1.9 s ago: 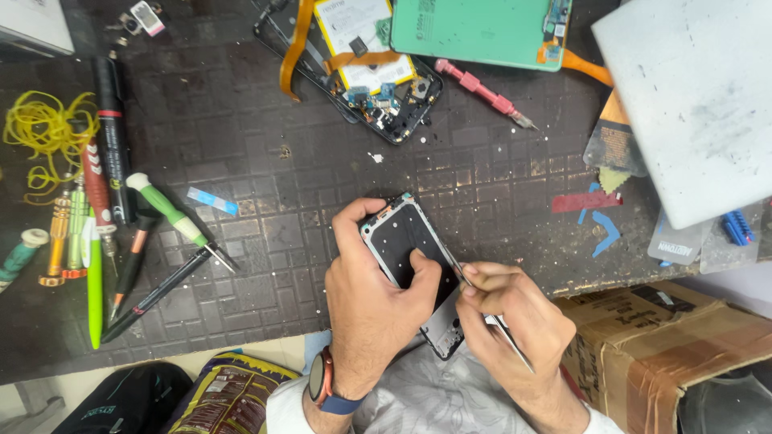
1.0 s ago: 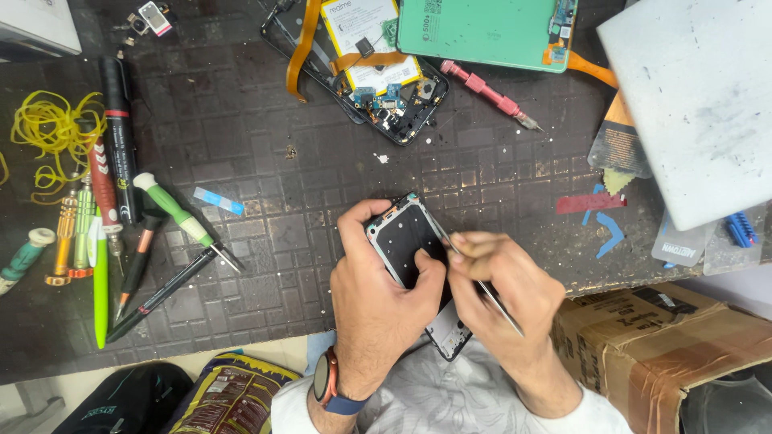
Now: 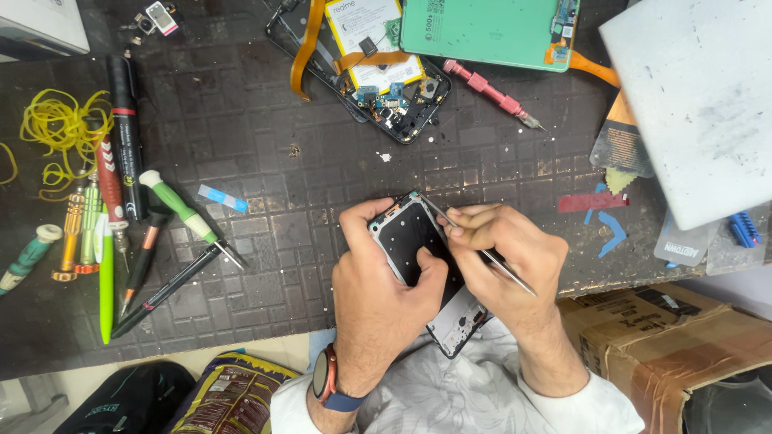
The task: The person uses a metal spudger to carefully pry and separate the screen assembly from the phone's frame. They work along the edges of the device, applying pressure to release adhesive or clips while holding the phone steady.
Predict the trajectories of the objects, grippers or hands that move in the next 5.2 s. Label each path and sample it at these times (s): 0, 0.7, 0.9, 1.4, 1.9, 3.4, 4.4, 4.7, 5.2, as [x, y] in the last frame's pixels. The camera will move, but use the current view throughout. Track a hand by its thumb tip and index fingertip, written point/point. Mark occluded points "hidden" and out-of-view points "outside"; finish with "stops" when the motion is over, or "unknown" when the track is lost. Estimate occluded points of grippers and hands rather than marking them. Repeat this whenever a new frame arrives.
phone frame with black and silver plate: [432, 274] [431, 273] [432, 272] [432, 271] [432, 271] [446, 279] [435, 229] stops
metal tweezers (pry tool): [480, 247] [480, 249] [480, 248] [490, 227] [488, 228] [536, 206] [518, 279] [513, 299] [561, 291]
left hand: [426, 246]/[382, 202] [426, 246]/[381, 203] [426, 248]/[382, 205] [426, 247]/[386, 203] [427, 245]/[380, 204] [424, 248]/[391, 230] [404, 244]/[357, 220] [400, 244]/[352, 216] [407, 251]/[358, 224]
right hand: [453, 234]/[464, 237] [451, 228]/[466, 236] [451, 226]/[466, 235] [444, 209]/[458, 217] [439, 207]/[457, 220] [477, 193]/[505, 186] [635, 267]/[600, 249] [486, 260]/[500, 239] [533, 274]/[533, 262]

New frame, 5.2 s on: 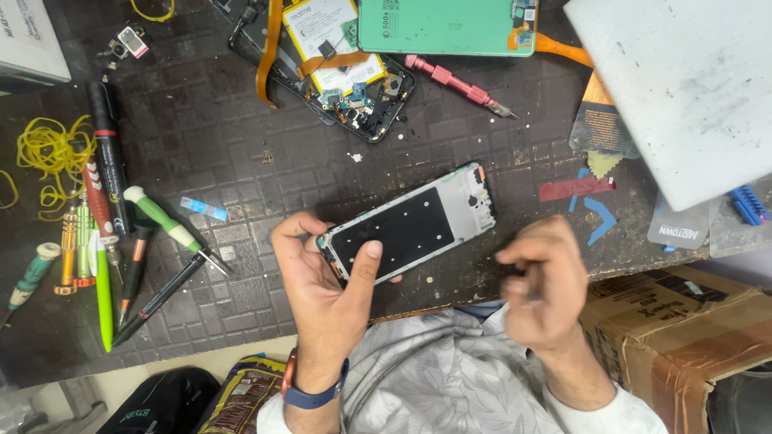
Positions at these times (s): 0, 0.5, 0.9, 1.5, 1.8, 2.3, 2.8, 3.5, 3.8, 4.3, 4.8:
phone frame with black and silver plate: [407, 227] [431, 227] [434, 225] stops
metal tweezers (pry tool): [532, 280] [578, 243] [572, 243] [575, 243] [568, 243] [569, 243] [568, 244] [575, 245] [567, 244] stops
left hand: [375, 247]/[324, 223] [412, 246]/[372, 206] [410, 242]/[376, 205] stops
right hand: [501, 264]/[504, 252] [547, 244]/[548, 233] [529, 238]/[534, 233] [529, 236]/[532, 233] [523, 237]/[526, 235] [525, 237]/[528, 234] [522, 237]/[527, 235] [528, 234]/[533, 232] [519, 237]/[525, 233] stops

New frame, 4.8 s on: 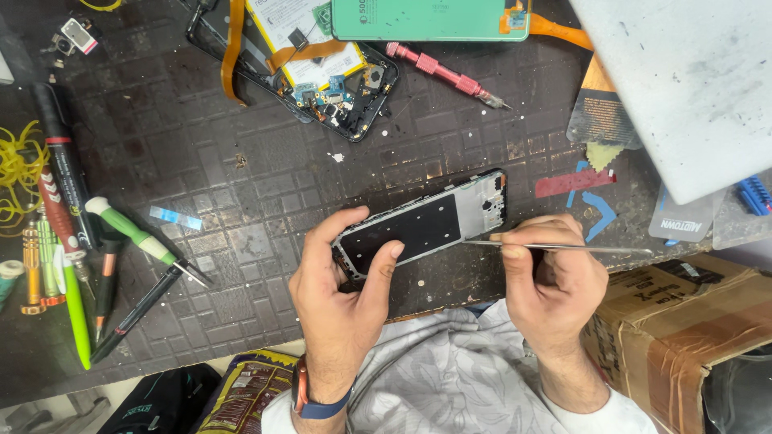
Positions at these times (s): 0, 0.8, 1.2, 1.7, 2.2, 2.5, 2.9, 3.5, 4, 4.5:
metal tweezers (pry tool): [557, 247] [558, 254] [559, 253] [565, 256] [559, 253] [566, 251] [555, 254] [534, 298] [532, 303] [537, 291]
right hand: [508, 238]/[514, 237] [506, 240]/[516, 235] [508, 239]/[517, 237] [513, 238]/[521, 235] [509, 240]/[517, 237] [514, 236]/[521, 235] [502, 241]/[511, 240] [493, 258]/[508, 261] [492, 257]/[506, 265] [497, 252]/[511, 260]

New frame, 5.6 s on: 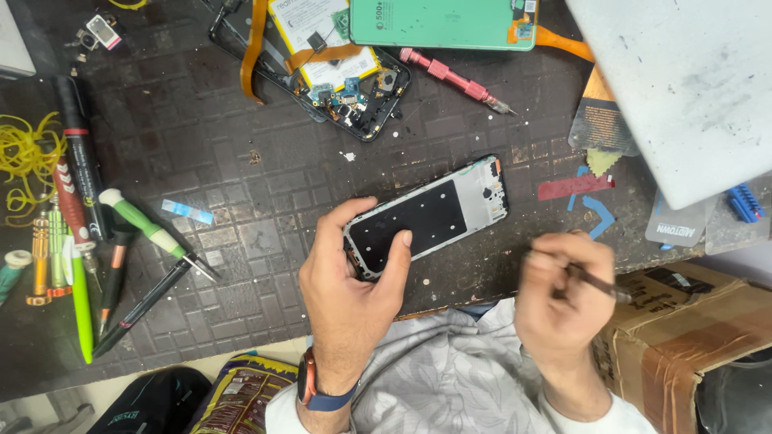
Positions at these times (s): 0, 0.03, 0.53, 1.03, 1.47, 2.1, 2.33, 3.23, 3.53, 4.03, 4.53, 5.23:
phone frame with black and silver plate: [426, 217] [426, 218] [431, 228] [429, 228] [430, 223] [444, 232] [443, 231] [437, 222] stops
metal tweezers (pry tool): [574, 271] [555, 278] [496, 266] [496, 237] [644, 269] [614, 244] [612, 241] [598, 259] [595, 256] [573, 257] [557, 260] [550, 261]
left hand: [404, 233]/[368, 200] [404, 233]/[368, 201] [410, 246]/[377, 218] [408, 245]/[372, 218] [409, 244]/[375, 218] [418, 251]/[396, 225] [417, 252]/[398, 223] [413, 239]/[391, 207] stops
right hand: [535, 250]/[548, 240] [525, 247]/[542, 236] [476, 243]/[491, 239] [492, 240]/[506, 230] [620, 275]/[603, 276] [570, 233]/[579, 231] [566, 231]/[575, 233] [544, 235]/[561, 231] [536, 236]/[553, 236] [517, 240]/[532, 238] [502, 246]/[514, 243] [491, 246]/[503, 243]

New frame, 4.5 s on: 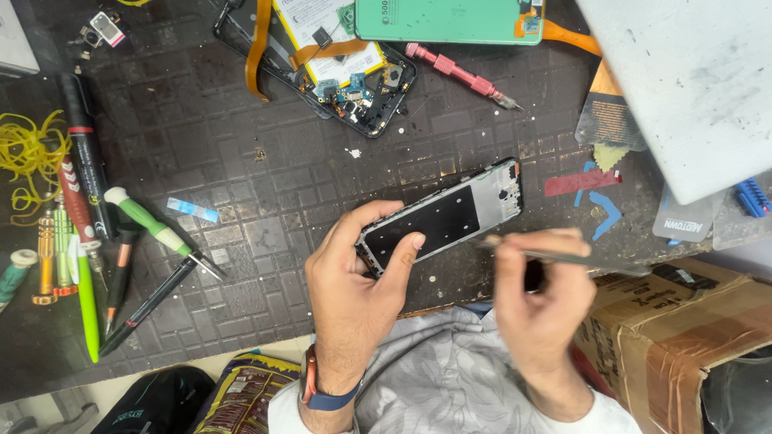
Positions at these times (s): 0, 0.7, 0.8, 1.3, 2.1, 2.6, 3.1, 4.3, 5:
metal tweezers (pry tool): [560, 257] [553, 258] [572, 252] [565, 251] [541, 262] [531, 263] [528, 261] [494, 270] [522, 256]
right hand: [505, 244]/[517, 240] [494, 243]/[506, 240] [512, 237]/[526, 233] [512, 241]/[528, 236] [488, 250]/[504, 245] [477, 252]/[492, 248] [475, 251]/[490, 250] [448, 260]/[458, 259] [466, 247]/[474, 246]

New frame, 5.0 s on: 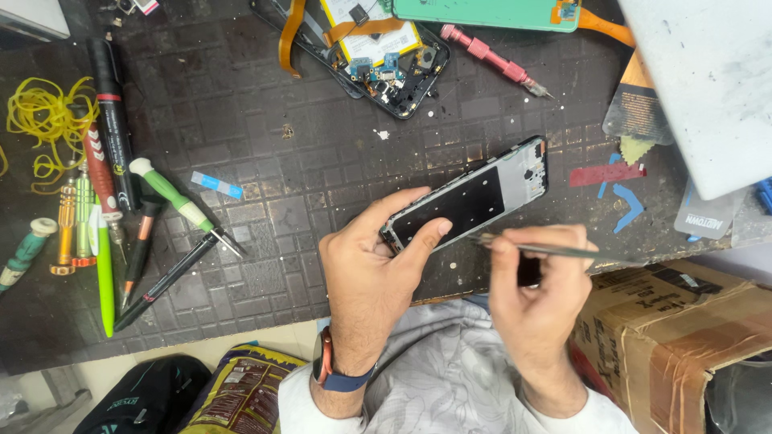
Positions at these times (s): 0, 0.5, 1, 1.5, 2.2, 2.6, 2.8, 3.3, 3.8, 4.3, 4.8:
phone frame with black and silver plate: [464, 199] [467, 195] [468, 195] [472, 196] [470, 194] [470, 194] [464, 196] [476, 220] [450, 212] [444, 211] [443, 210]
metal tweezers (pry tool): [555, 250] [547, 249] [557, 252] [599, 237] [582, 244] [637, 222] [619, 212] [629, 264] [609, 299] [566, 297] [570, 295]
left hand: [444, 221]/[425, 189] [447, 217]/[426, 189] [447, 219]/[429, 191] [451, 221]/[433, 193] [448, 220]/[429, 192] [450, 217]/[427, 193] [447, 220]/[420, 206] [464, 244]/[434, 239] [473, 251]/[444, 262] [465, 248]/[445, 244] [465, 246]/[445, 242]
right hand: [495, 238]/[506, 237] [485, 242]/[497, 239] [500, 237]/[511, 236] [540, 216]/[553, 218] [522, 224]/[531, 227] [573, 219]/[582, 218] [595, 217]/[572, 221] [577, 251]/[592, 248] [564, 284]/[593, 273] [532, 288]/[547, 276] [536, 288]/[551, 277]

